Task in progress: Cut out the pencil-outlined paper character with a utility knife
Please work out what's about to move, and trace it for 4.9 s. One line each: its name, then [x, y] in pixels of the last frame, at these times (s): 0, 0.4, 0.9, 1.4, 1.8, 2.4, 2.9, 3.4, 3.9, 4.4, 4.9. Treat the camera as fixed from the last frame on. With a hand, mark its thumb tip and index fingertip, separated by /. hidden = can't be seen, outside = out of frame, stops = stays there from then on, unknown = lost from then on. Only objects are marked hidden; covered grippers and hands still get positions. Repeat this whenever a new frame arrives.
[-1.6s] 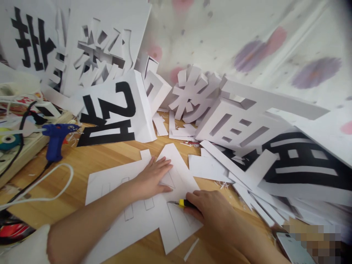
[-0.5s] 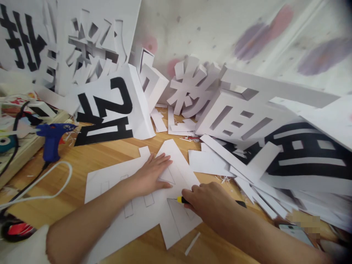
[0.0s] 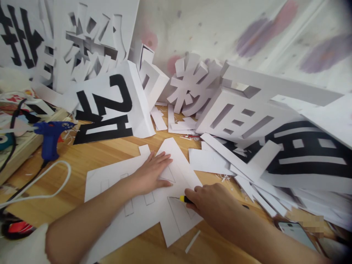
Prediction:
yellow and black utility knife: [188, 200] [189, 201] [191, 203] [193, 204] [195, 206] [197, 208] [199, 210] [200, 212] [201, 214] [203, 217] [203, 219]
right hand: [191, 202]/[196, 202] [193, 203]/[198, 204] [195, 206]/[199, 208] [197, 209]/[202, 212] [199, 210]/[204, 213] [202, 211]/[206, 214] [204, 213]/[208, 217] [205, 215]/[209, 219] [207, 219]/[210, 222] [206, 223]/[210, 225] [205, 225]/[210, 230]

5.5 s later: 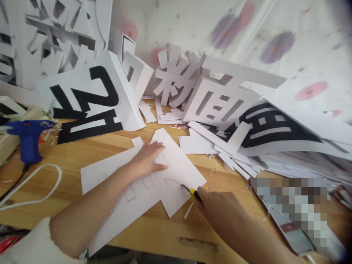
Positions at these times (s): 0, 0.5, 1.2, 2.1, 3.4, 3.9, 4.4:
yellow and black utility knife: [197, 196] [199, 201] [202, 205] [206, 214] [183, 178] stops
right hand: [201, 199]/[202, 201] [200, 203]/[203, 206] [203, 207]/[206, 212] [204, 215]/[207, 220] [182, 180]/[186, 180] stops

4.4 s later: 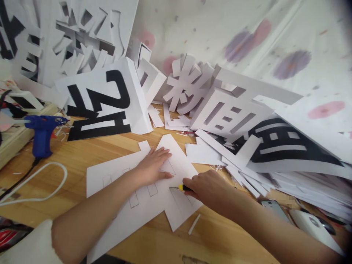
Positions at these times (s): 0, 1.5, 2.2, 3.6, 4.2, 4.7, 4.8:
yellow and black utility knife: [186, 188] [194, 193] [197, 195] [203, 207] [204, 210] [206, 214] [206, 214]
right hand: [187, 190]/[194, 189] [194, 195]/[203, 198] [199, 196]/[207, 199] [206, 209]/[211, 217] [208, 215]/[212, 223] [209, 219]/[211, 225] [208, 219]/[211, 224]

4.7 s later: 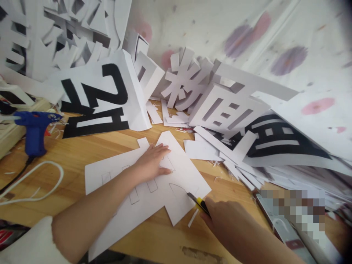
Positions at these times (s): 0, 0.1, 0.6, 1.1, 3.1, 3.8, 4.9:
yellow and black utility knife: [204, 207] [205, 207] [207, 212] [209, 216] [225, 230] [222, 181] [179, 191]
white paper sheet with pencil-outlined character: [147, 189] [147, 189] [148, 189] [148, 189] [146, 188] [145, 182] [140, 181]
right hand: [208, 212]/[209, 217] [207, 212]/[210, 217] [209, 217]/[212, 224] [210, 221]/[213, 227] [222, 226]/[222, 227] [220, 184]/[221, 178] [181, 195]/[180, 194]

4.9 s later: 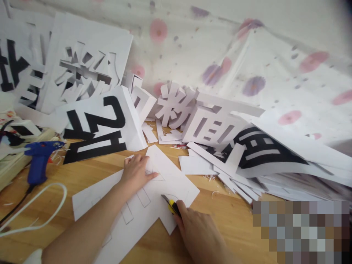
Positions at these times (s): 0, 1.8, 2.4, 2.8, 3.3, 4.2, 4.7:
yellow and black utility knife: [177, 210] hidden [230, 206] [230, 206] [230, 206] [230, 206] [230, 199]
white paper sheet with pencil-outlined character: [138, 203] [138, 200] [134, 191] [133, 189] [134, 191] [136, 194] [141, 207]
left hand: [157, 172]/[150, 161] [153, 159]/[150, 159] [141, 145]/[139, 145] [139, 143]/[137, 144] [139, 143]/[136, 146] [147, 152]/[144, 152] [159, 170]/[155, 164]

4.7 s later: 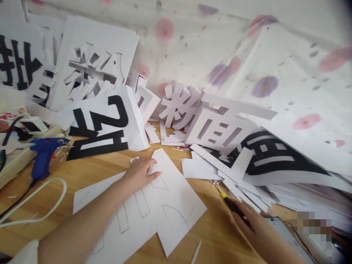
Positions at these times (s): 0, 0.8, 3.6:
yellow and black utility knife: [234, 208] [188, 218] hidden
white paper sheet with pencil-outlined character: [139, 208] [141, 217] [141, 216]
left hand: [159, 171]/[156, 165] [166, 180]/[163, 169] [163, 170]/[162, 169]
right hand: [231, 213]/[223, 201] [190, 222]/[190, 227] unknown

